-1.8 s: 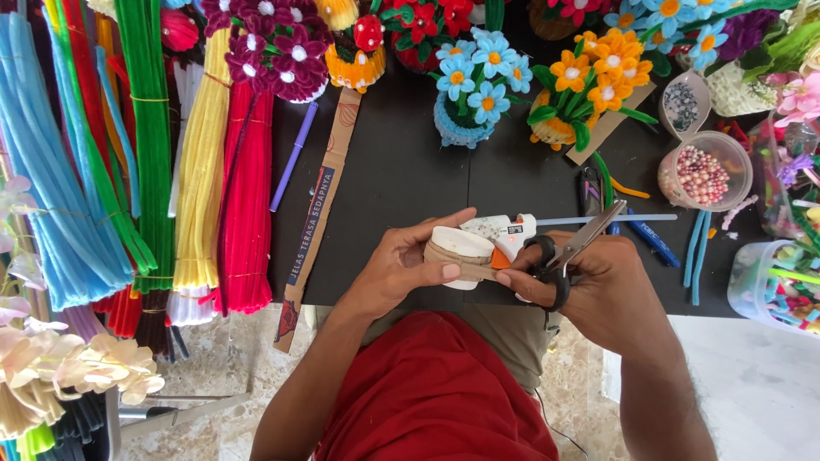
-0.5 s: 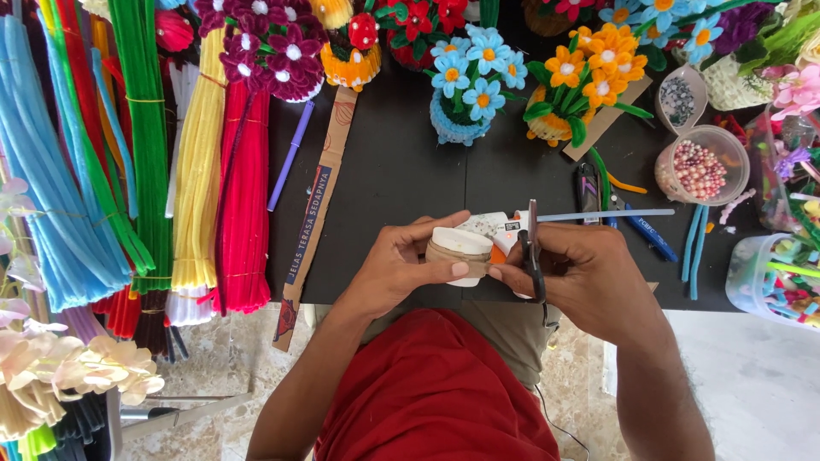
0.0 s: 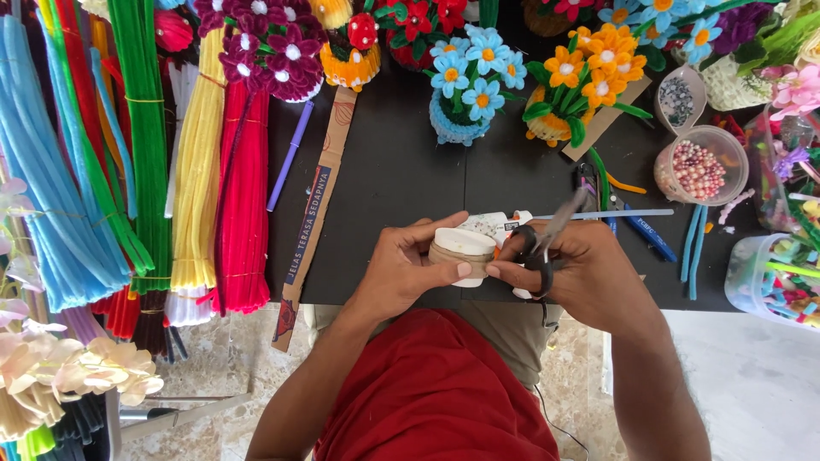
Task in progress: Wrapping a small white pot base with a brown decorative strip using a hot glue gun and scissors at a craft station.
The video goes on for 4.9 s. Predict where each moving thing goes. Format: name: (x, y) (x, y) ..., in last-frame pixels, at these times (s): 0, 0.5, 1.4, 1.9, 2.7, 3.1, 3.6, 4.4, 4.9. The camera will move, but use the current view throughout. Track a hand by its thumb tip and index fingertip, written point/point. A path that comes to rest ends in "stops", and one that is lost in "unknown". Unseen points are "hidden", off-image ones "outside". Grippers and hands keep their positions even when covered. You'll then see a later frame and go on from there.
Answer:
small white pot with cardboard band: (461, 256) (463, 259) (422, 229) (423, 236) (430, 242) (433, 243) (435, 243) (438, 245) (408, 246)
black-handled scissors: (547, 243) (548, 236) (489, 324) (477, 309) (468, 299) (467, 297) (471, 297) (474, 300) (564, 264)
plain brown cardboard strip: (615, 275) (585, 250) (534, 207) (544, 210) (548, 224) (555, 226) (556, 226) (550, 216) (580, 169)
left hand: (468, 270)/(467, 217) (461, 264)/(470, 225) (418, 233)/(419, 195) (421, 243)/(417, 200) (429, 250)/(425, 208) (431, 250)/(429, 210) (434, 251)/(431, 211) (438, 252)/(437, 214) (400, 252)/(402, 210)
right hand: (493, 272)/(496, 271) (487, 270)/(498, 272) (466, 353)/(495, 354) (456, 330)/(490, 341) (447, 327)/(491, 339) (447, 326)/(490, 336) (449, 328)/(495, 337) (452, 330)/(497, 342) (554, 302)/(557, 298)

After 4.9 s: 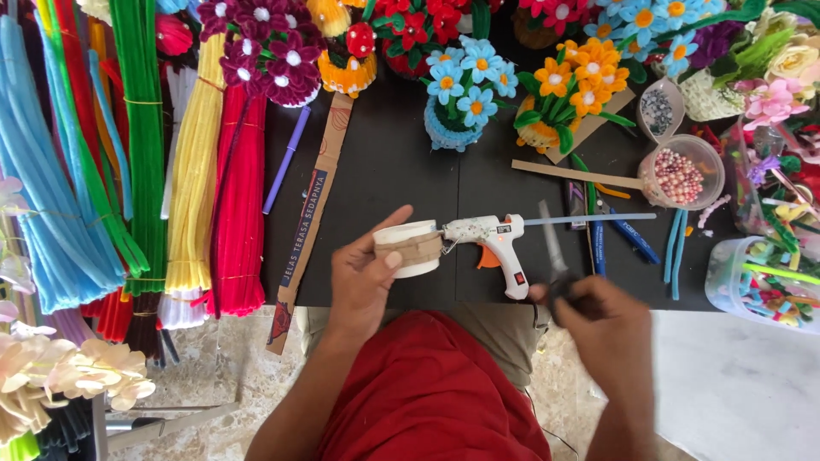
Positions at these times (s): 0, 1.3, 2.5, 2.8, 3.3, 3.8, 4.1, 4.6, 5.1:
small white pot with cardboard band: (409, 248) (447, 263) (442, 261) (446, 260) (448, 262) (452, 260) (446, 254) stops
black-handled scissors: (559, 266) (552, 250) stops
left hand: (402, 254)/(403, 213) (447, 289)/(435, 219) (444, 295)/(430, 219) (445, 284)/(431, 218) (454, 291)/(435, 220) (455, 282)/(440, 217) (442, 267)/(440, 220) (453, 280)/(428, 215) (456, 281)/(428, 219)
right hand: (550, 303)/(553, 299) (464, 295)/(473, 235) (457, 289)/(465, 236) (464, 282)/(468, 234) (466, 281)/(467, 234) (470, 280)/(471, 234) (476, 293)/(497, 261) (464, 285)/(479, 272) (466, 285)/(476, 280)

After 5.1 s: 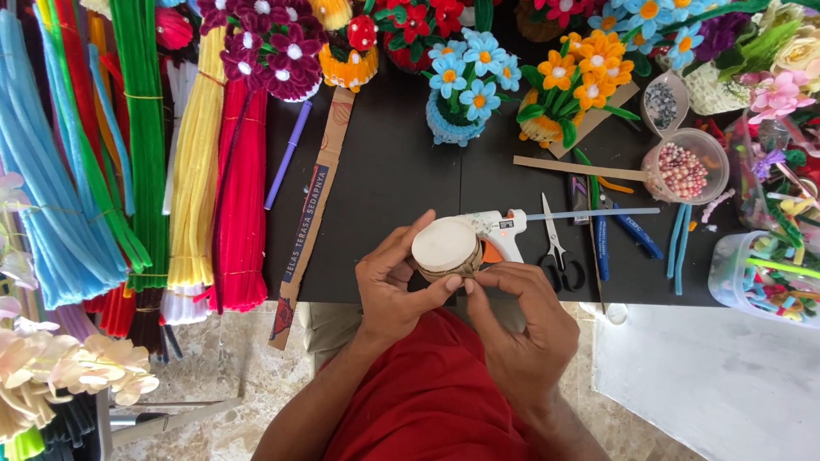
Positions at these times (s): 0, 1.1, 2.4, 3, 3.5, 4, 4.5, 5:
small white pot with cardboard band: (446, 250) (368, 266) (441, 231) stops
white hot glue gun: (500, 232) (493, 238) (530, 325) (522, 325) stops
left hand: (458, 277)/(430, 215) (331, 269)/(364, 250) (433, 259)/(440, 193) stops
right hand: (468, 281)/(478, 276) (495, 272)/(511, 251) (508, 339)/(508, 317) (495, 337)/(514, 314) (485, 339)/(516, 322) (489, 335)/(522, 327) stops

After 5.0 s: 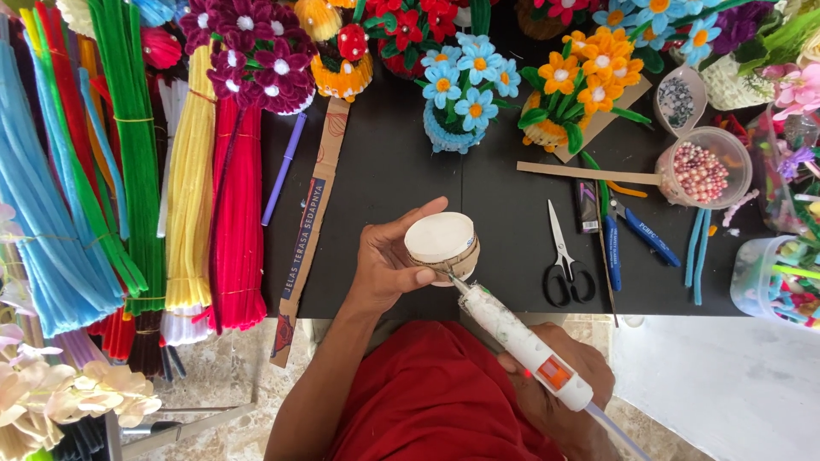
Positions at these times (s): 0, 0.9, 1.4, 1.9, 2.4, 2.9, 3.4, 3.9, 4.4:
small white pot with cardboard band: (442, 247) (442, 249) (436, 254) (471, 285) (508, 291) (525, 271) (513, 264) (461, 247) (460, 248)
white hot glue gun: (525, 344) (667, 309) (786, 359) (737, 453) (583, 372) (573, 349) stops
left hand: (433, 273)/(440, 208) (432, 273)/(438, 209) (423, 273)/(431, 213) (458, 313)/(471, 238) (502, 313)/(503, 248) (523, 286)/(518, 228) (515, 285)/(504, 225) (467, 276)/(446, 206) (464, 275)/(444, 209)
right hand: (498, 359)/(524, 341) (678, 381)/(619, 317) (732, 432)/(731, 360) outside/(704, 457) (569, 370)/(562, 374) (544, 344)/(545, 373) (586, 373)/(581, 394) (473, 281)/(504, 215) (475, 277)/(490, 220)

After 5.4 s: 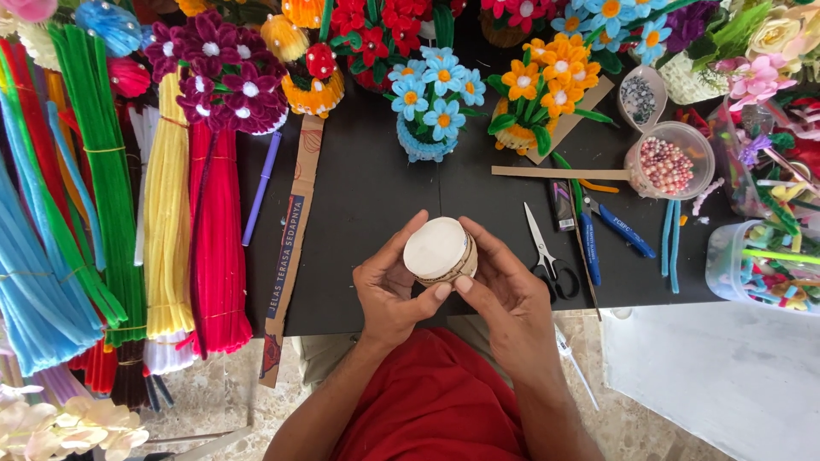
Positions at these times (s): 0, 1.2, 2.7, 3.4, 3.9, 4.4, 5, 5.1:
small white pot with cardboard band: (441, 252) (442, 259) (441, 263) (428, 260) (444, 263) (458, 270) (437, 258) (432, 257)
left hand: (448, 283)/(421, 221) (450, 284)/(435, 224) (445, 277)/(438, 230) (425, 263)/(428, 222) (440, 265)/(446, 221) (458, 275)/(458, 229) (437, 265)/(434, 218) (429, 262)/(429, 216)
right hand: (458, 278)/(464, 223) (454, 289)/(467, 228) (499, 281)/(491, 275) (636, 314)/(610, 311) (605, 329)/(597, 321) (549, 339)/(541, 326) (547, 326)/(553, 326) (565, 325)/(561, 307)

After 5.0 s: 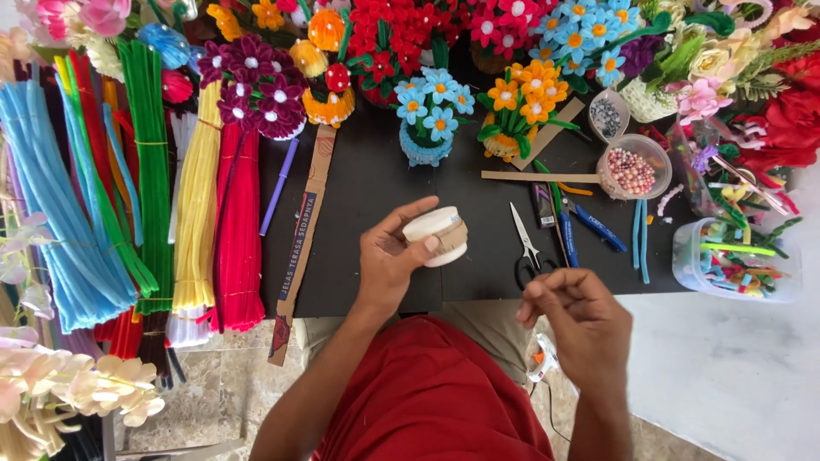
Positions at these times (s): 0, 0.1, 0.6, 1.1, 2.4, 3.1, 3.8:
small white pot with cardboard band: (436, 236) (432, 234) (458, 243) (454, 245) (441, 240) (431, 235) (423, 238)
left hand: (436, 239)/(433, 203) (429, 236)/(429, 201) (463, 251)/(456, 210) (460, 256)/(448, 212) (432, 227)/(451, 222) (408, 216)/(448, 222) (432, 251)/(417, 201)
right hand: (530, 291)/(536, 292) (546, 292)/(543, 279) (494, 276)/(511, 238) (469, 258)/(482, 227) (500, 276)/(500, 272) (580, 310)/(576, 299) (510, 303)/(493, 318)

